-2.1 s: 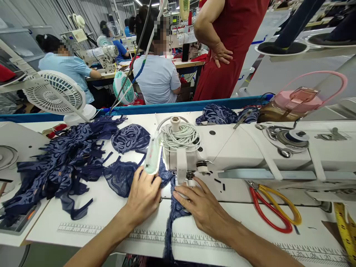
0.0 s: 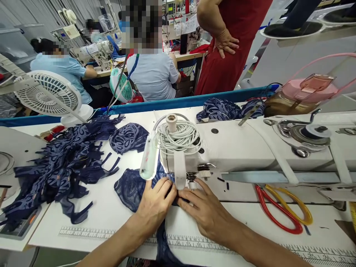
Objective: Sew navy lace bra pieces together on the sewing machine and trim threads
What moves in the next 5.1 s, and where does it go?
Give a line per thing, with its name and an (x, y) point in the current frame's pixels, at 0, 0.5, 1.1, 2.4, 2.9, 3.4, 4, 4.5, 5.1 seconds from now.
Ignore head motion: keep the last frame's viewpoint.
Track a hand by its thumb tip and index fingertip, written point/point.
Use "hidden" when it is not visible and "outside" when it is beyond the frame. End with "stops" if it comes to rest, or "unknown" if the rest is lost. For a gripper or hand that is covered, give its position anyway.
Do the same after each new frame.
navy lace bra: (151, 191) (150, 199) (153, 196) (154, 190) (154, 189) (156, 191) (148, 179) (137, 187) (136, 184)
left hand: (167, 190)/(178, 184) (163, 194)/(170, 194) (167, 192)/(177, 186) (169, 186)/(178, 185) (169, 184)/(177, 179) (173, 190)/(170, 195) (135, 181)/(148, 165) (171, 178)/(172, 176) (165, 180)/(171, 180)
right hand: (196, 207)/(176, 200) (193, 205)/(175, 195) (192, 210)/(175, 201) (191, 195)/(180, 193) (189, 194)/(180, 190) (184, 180)/(178, 182) (180, 177)/(179, 181) (181, 177)/(178, 179) (181, 189)/(174, 182)

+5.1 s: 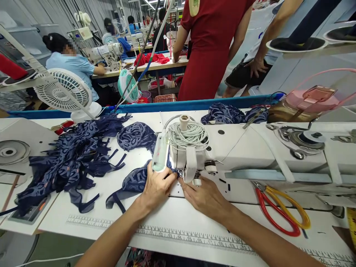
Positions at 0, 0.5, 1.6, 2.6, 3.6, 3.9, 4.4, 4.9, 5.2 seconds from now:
navy lace bra: (142, 179) (143, 177) (140, 179) (142, 177) (143, 177) (141, 177) (141, 175) (139, 175) (134, 176)
left hand: (170, 177)/(176, 177) (168, 177)/(176, 179) (173, 175)/(175, 177) (173, 173)/(174, 178) (171, 179)/(178, 179) (170, 179)/(177, 180) (167, 175)/(174, 176) (167, 172)/(173, 172) (161, 168)/(163, 171)

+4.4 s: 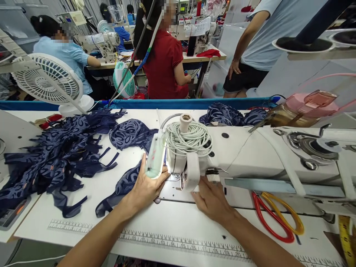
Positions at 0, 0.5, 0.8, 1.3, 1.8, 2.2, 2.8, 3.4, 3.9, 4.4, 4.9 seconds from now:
navy lace bra: (133, 177) (132, 176) (126, 178) (139, 219) (131, 257) (146, 264) (153, 262) (149, 232) (144, 257) (151, 259) (152, 261)
left hand: (162, 178)/(169, 179) (162, 175)/(168, 174) (156, 169)/(158, 172) (140, 202)/(141, 199) (126, 222)/(129, 220) (134, 226)/(138, 223) (140, 215)/(141, 218) (138, 210)/(144, 206) (142, 216)/(146, 219) (149, 222)/(155, 220) (148, 219)/(154, 212)
right hand: (196, 184)/(190, 186) (196, 181)/(191, 187) (191, 181)/(191, 191) (151, 204)/(153, 202) (147, 214)/(141, 207) (148, 216)/(156, 225) (160, 212)/(156, 208) (156, 249)/(155, 245) (151, 230)/(150, 216) (162, 219)/(166, 223) (158, 220)/(158, 223)

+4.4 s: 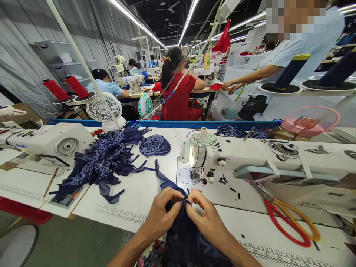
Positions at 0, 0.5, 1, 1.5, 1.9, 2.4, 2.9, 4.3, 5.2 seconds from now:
navy lace bra: (182, 228) (184, 230) (179, 228) (179, 230) (178, 228) (179, 230) (182, 231) (146, 175) (161, 174)
left hand: (180, 202)/(184, 201) (178, 202)/(183, 196) (172, 198)/(177, 203) (173, 198)/(178, 203) (177, 196)/(179, 200) (178, 199)/(182, 197) (177, 197)/(179, 200) (162, 188)/(167, 188) (184, 182)/(189, 184)
right hand: (188, 203)/(192, 207) (186, 202)/(186, 206) (189, 215)/(191, 224) (186, 200)/(184, 203) (188, 203)/(183, 203) (190, 205)/(183, 206) (197, 205)/(188, 206) (170, 178)/(166, 179) (207, 185)/(195, 182)

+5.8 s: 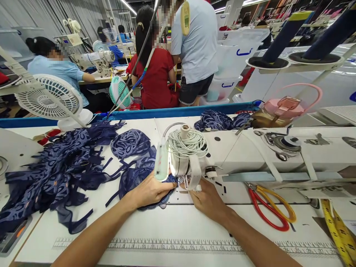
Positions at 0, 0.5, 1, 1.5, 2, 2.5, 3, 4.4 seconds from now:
left hand: (169, 186)/(173, 190) (168, 192)/(177, 189) (164, 192)/(175, 189) (166, 194)/(175, 189) (166, 193)/(174, 189) (166, 194)/(174, 189) (164, 193)/(175, 191) (163, 173)/(169, 168)
right hand: (193, 186)/(180, 186) (187, 187)/(181, 184) (184, 189)/(175, 186) (185, 186)/(180, 186) (182, 188)/(175, 184) (182, 189)/(175, 184) (183, 187)/(174, 182) (182, 192)/(176, 189)

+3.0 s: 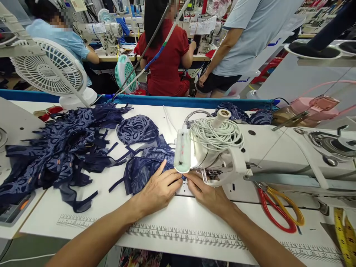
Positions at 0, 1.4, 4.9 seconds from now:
left hand: (172, 184)/(183, 183) (172, 163)/(178, 159) (178, 185)/(183, 180)
right hand: (192, 179)/(183, 173) (191, 185)/(184, 181) (193, 182)/(187, 179)

